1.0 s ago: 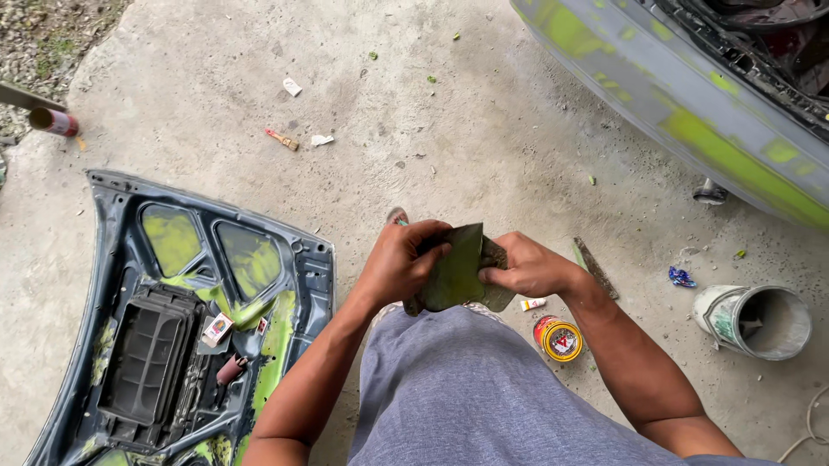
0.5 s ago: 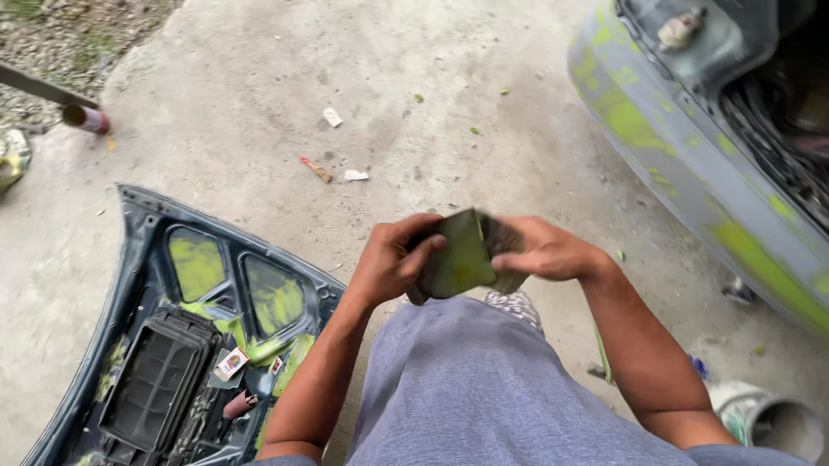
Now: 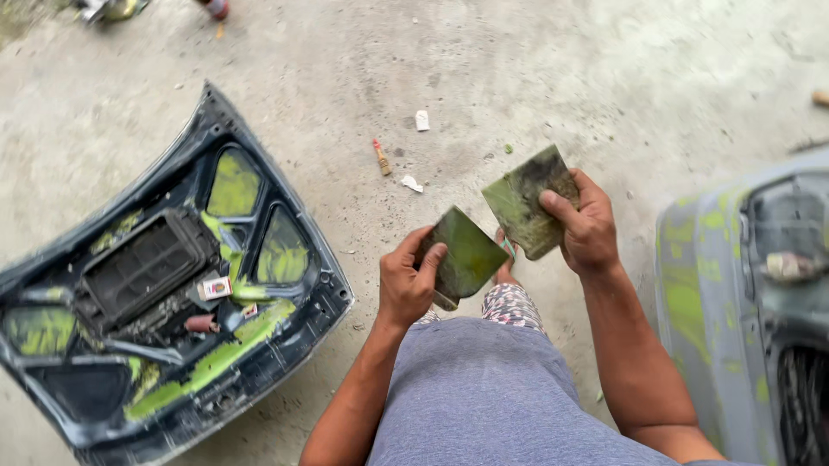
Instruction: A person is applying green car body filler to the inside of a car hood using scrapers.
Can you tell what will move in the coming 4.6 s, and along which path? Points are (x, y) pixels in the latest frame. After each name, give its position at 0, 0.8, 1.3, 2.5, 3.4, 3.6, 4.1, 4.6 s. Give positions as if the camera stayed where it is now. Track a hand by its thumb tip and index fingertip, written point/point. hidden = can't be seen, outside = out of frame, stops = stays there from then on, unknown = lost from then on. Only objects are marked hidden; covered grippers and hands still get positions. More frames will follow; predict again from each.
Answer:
green scraper with yellow smear: (461, 255) (446, 350) outside outside outside hidden hidden hidden
dark-stained metal scraper: (532, 201) (454, 242) outside outside (416, 446) hidden hidden hidden
small playing card piece: (249, 311) (249, 311) (249, 311) (249, 311) (249, 311) (249, 311) (268, 301) (398, 336)
left hand: (439, 253)/(442, 239) (442, 379)/(426, 371) outside outside (425, 465)/(436, 461) unknown
right hand: (537, 207)/(541, 195) (472, 228)/(458, 231) outside/(454, 465) outside (338, 351)/(340, 343) (301, 318)/(295, 312) (270, 313)/(264, 310) (391, 351)/(388, 344)

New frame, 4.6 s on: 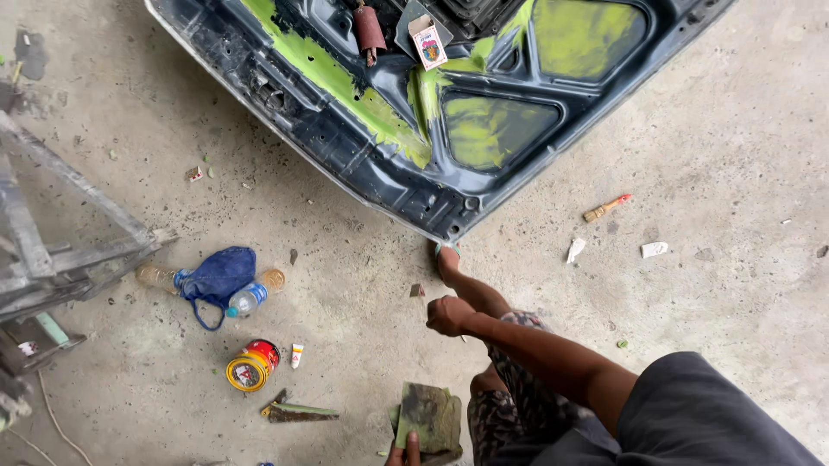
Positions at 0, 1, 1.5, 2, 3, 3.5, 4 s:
green scraper with yellow smear: hidden outside (616, 325) (539, 265) hidden hidden (447, 187)
dark-stained metal scraper: hidden (651, 445) (644, 353) (537, 287) hidden hidden (454, 188)
small playing card piece: (417, 290) (375, 285) stops
right hand: (427, 332)/(429, 319) outside (641, 339)/(626, 328) (549, 271)/(547, 272) unknown

